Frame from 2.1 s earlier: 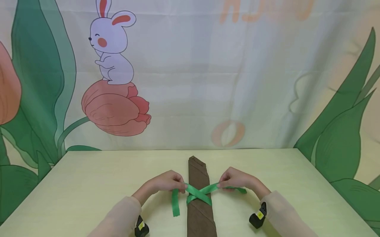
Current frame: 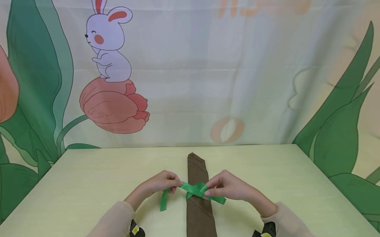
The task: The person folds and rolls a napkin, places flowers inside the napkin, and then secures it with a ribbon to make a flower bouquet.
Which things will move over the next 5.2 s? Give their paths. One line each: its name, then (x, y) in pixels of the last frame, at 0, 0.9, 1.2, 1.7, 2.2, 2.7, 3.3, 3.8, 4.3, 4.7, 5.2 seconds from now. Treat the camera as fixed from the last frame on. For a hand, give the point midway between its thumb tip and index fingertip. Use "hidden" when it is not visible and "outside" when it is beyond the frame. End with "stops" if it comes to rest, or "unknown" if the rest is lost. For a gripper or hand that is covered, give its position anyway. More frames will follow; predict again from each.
right hand: (204, 188) (201, 192) (203, 197) (207, 203) (209, 202) (210, 201) (204, 181) (195, 190) (199, 201) (201, 199) (209, 204)

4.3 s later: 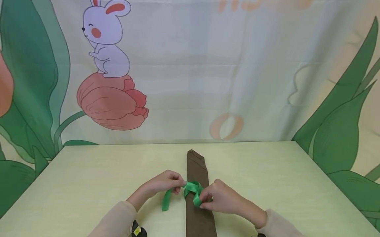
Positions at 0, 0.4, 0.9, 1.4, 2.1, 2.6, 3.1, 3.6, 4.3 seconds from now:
right hand: (198, 199) (201, 197) (209, 202) (206, 200) (199, 201) (197, 205) (203, 204) (199, 204) (205, 212)

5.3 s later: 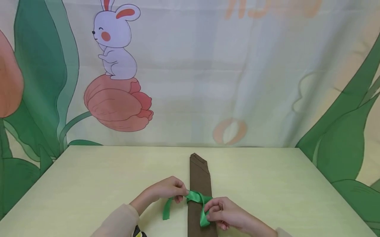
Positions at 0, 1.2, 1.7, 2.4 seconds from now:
right hand: (204, 208) (206, 200) (207, 195) (209, 184)

